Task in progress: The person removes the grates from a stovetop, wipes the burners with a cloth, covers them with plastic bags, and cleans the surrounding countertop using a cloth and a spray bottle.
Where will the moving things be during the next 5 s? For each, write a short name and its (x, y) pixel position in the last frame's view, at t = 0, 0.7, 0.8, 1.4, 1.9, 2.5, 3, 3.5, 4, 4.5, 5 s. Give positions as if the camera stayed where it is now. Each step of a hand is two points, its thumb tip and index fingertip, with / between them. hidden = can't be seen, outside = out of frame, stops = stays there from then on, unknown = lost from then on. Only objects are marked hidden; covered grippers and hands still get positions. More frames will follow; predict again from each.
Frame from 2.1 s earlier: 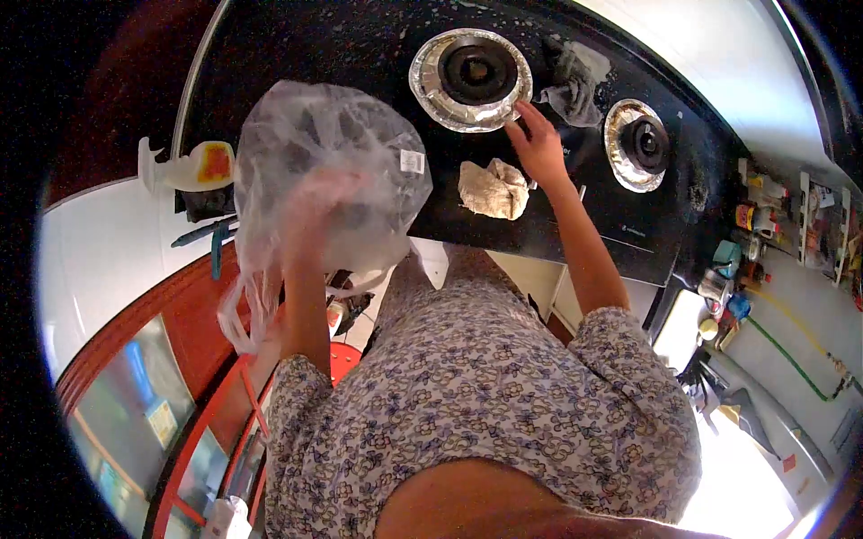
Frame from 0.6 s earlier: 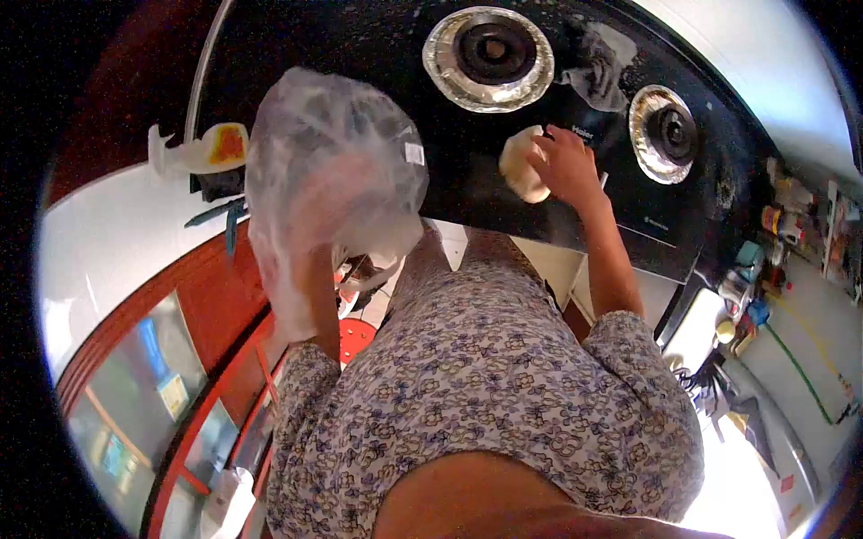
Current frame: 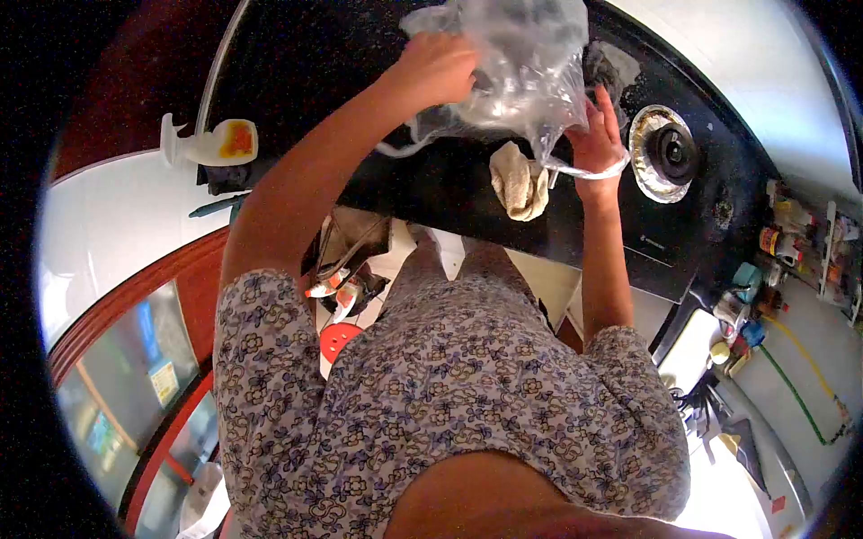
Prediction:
translucent plastic bag: (512, 70) (505, 72) (500, 75) (494, 75) (500, 78) (492, 84) (493, 82) (498, 79) (495, 89) stops
beige cloth: (519, 181) (519, 181) (519, 181) (519, 181) (519, 181) (519, 181) (519, 181) (519, 181) (514, 180) (479, 251) (604, 243)
left hand: (461, 82)/(468, 60) (482, 95)/(482, 64) (477, 99)/(478, 68) (487, 82)/(494, 29) (482, 99)/(503, 42) (489, 95)/(495, 33) (480, 106)/(463, 57) (444, 77)/(432, 49) (381, 239)/(382, 229) (404, 275)/(407, 253) (607, 265)/(606, 228)
right hand: (598, 111)/(595, 91) (512, 64)/(529, 25) (500, 70)/(519, 37) (501, 81)/(523, 39) (542, 55)/(550, 41) (524, 50)/(533, 40) (545, 44)/(547, 39) (558, 69)/(572, 46) (521, 218)/(522, 187) (488, 245)/(497, 236) (638, 251)/(626, 226)

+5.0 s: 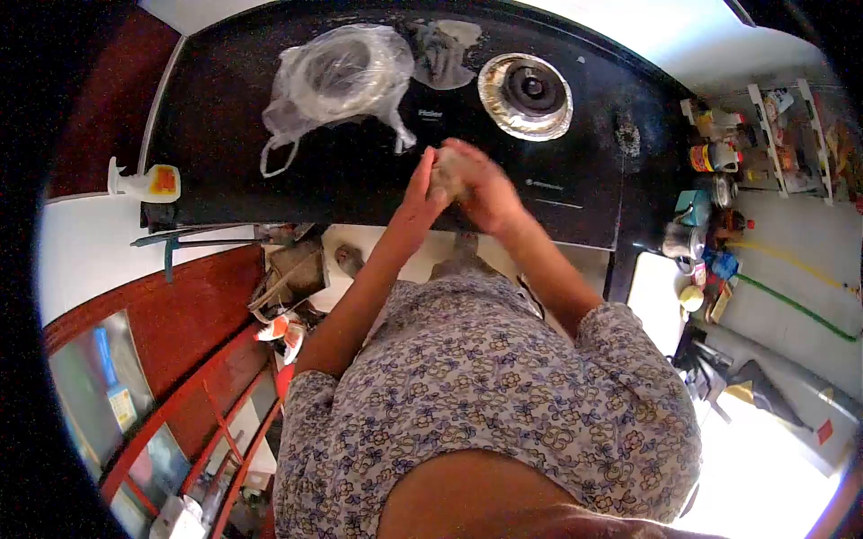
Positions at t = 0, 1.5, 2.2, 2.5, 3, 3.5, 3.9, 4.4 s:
beige cloth: (448, 175) (518, 83) (530, 84) (510, 73) (560, 52) (573, 84) (582, 162) (569, 180)
left hand: (433, 182)/(427, 151) (417, 262)/(421, 255) (420, 256)/(423, 251) (419, 262)/(423, 255) (421, 258)/(424, 252) (443, 239)/(443, 233) (500, 114)/(489, 98) (509, 84)/(505, 87)
right hand: (459, 154)/(447, 140) (533, 70)/(529, 59) (546, 83)/(540, 72) (522, 83)/(512, 76) (586, 55)/(578, 45) (595, 82)/(590, 69) (606, 147)/(597, 141) (582, 130)/(579, 128)

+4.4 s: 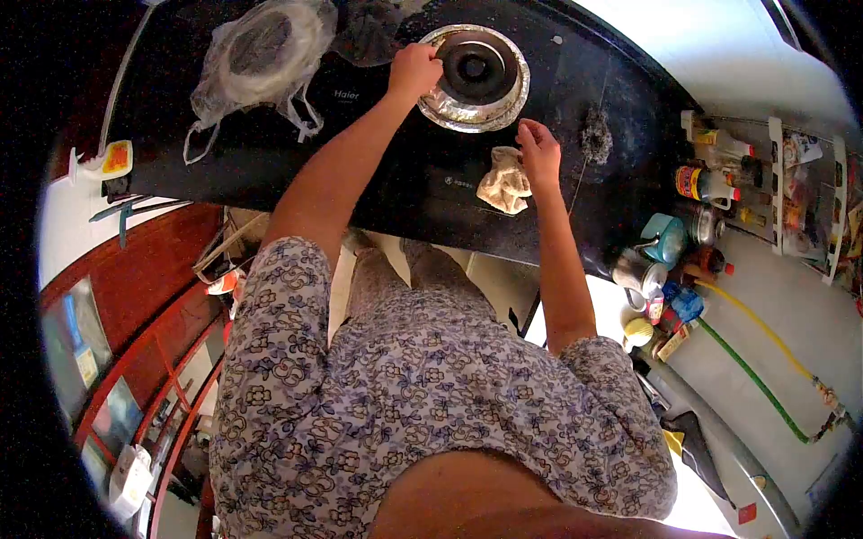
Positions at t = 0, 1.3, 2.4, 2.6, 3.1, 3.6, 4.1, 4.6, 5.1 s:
round foil burner liner: (471, 78) (439, 84) hidden hidden hidden hidden hidden hidden hidden
left hand: (440, 65)/(436, 67) (370, 182)/(372, 185) (379, 451)/(382, 451) (371, 467)/(372, 467) (346, 487)/(346, 484) (307, 520)/(307, 518) (250, 505)/(251, 503) (223, 496)/(225, 496) (224, 497)/(226, 498)
right hand: (522, 129)/(523, 124) (499, 109)/(500, 101) (238, 450)/(234, 439) (237, 467)/(233, 459) (251, 504)/(248, 500) (226, 494)/(224, 490) (190, 494)/(189, 489) (180, 479)/(179, 475) (163, 476)/(163, 473)

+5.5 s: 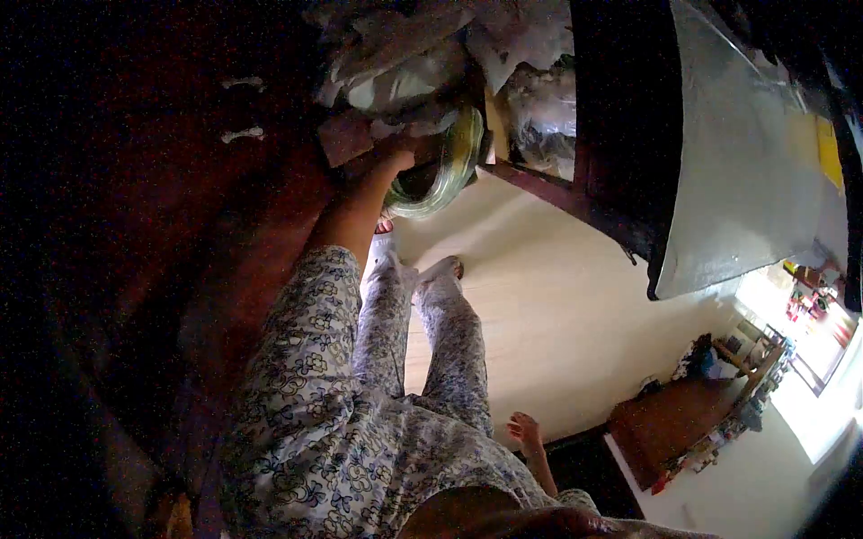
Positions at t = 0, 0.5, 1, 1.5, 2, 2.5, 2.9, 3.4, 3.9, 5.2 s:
translucent plastic bag: (411, 128) (355, 154) (430, 325) (471, 305) (386, 339) (386, 326) (473, 324) (473, 364) (365, 398) hidden
left hand: (414, 151)/(417, 137) (344, 202)/(338, 193) (356, 384)/(374, 373) (310, 387)/(335, 370) (304, 450)/(315, 385) (391, 397)/(344, 360) (354, 456)/(360, 447) (384, 403)/(410, 359) (276, 466)/(270, 456) unknown
right hand: (522, 415)/(517, 413) (550, 383)/(543, 371) (530, 355)/(538, 303) (616, 267)/(588, 257) (465, 379)/(446, 352) (468, 373)/(442, 346) (611, 191)/(585, 193) (535, 397)/(459, 418) (493, 349)/(475, 282) unknown

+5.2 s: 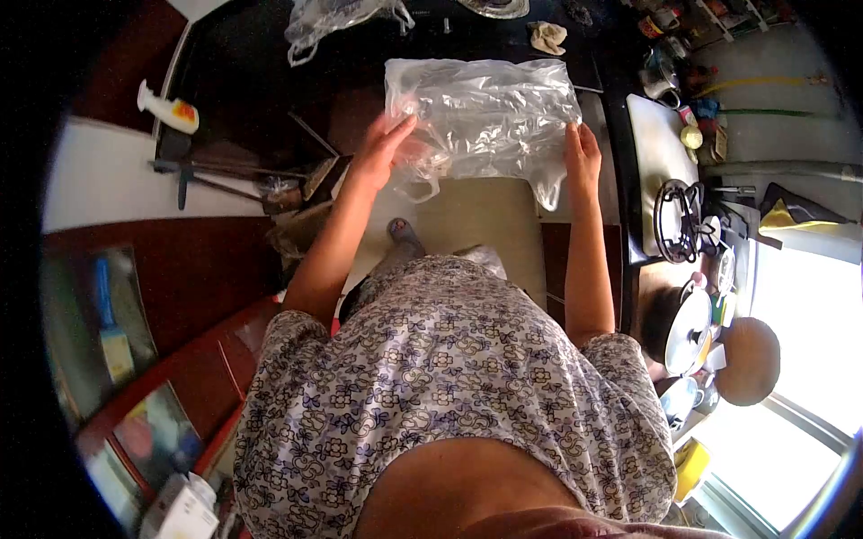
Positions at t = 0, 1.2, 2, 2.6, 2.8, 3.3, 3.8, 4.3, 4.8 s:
translucent plastic bag: (481, 121) outside (483, 6) outside stops
beige cloth: (547, 38) (547, 38) (547, 38) (547, 38) (547, 38) (536, 34) (578, 38) outside outside
left hand: (419, 119)/(420, 106) outside (487, 2)/outside outside outside (474, 10)/(469, 8) (499, 3)/(497, 2) outside outside
right hand: (574, 127)/(572, 125) outside outside outside outside (541, 37)/(539, 16) (594, 24)/(584, 22) outside outside

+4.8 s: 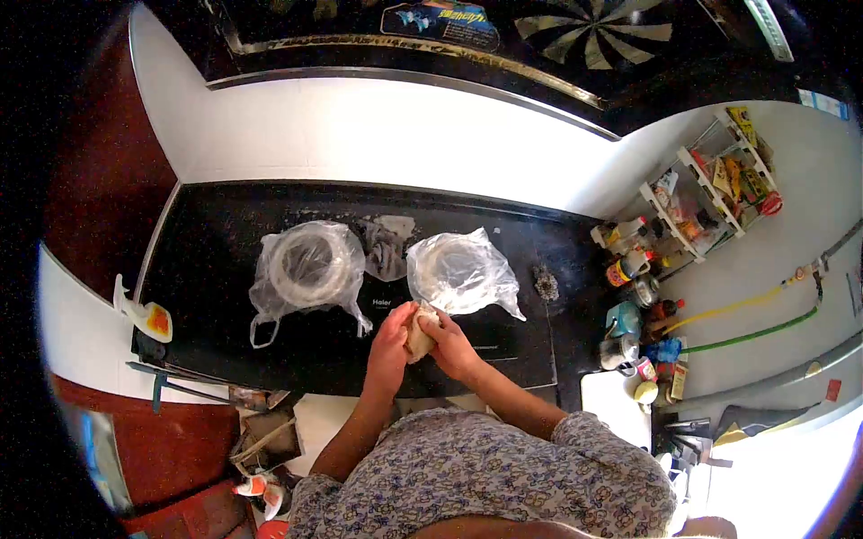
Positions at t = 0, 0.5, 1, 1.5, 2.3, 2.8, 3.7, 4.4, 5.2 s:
beige cloth: (421, 333) (453, 313) (470, 319) (468, 325) (491, 327) (473, 332) stops
steel wool scrubber: (545, 283) (545, 283) (545, 283) (545, 283) (545, 283) (545, 283) (525, 284) (521, 235) (578, 240)
left hand: (402, 328)/(409, 306) (439, 320)/(437, 302) (475, 320)/(475, 306) (483, 319)/(475, 303) (469, 327)/(460, 318) (442, 357)/(440, 354) (455, 362)/(455, 363) (473, 334)/(470, 334) (499, 338)/(496, 339)
right hand: (425, 318)/(420, 306) (480, 300)/(459, 292) (478, 318)/(481, 291) (478, 327)/(483, 293) (523, 304)/(505, 304) (538, 322)/(538, 319) (528, 292)/(524, 278) (519, 245)/(517, 237) (577, 244)/(579, 236)

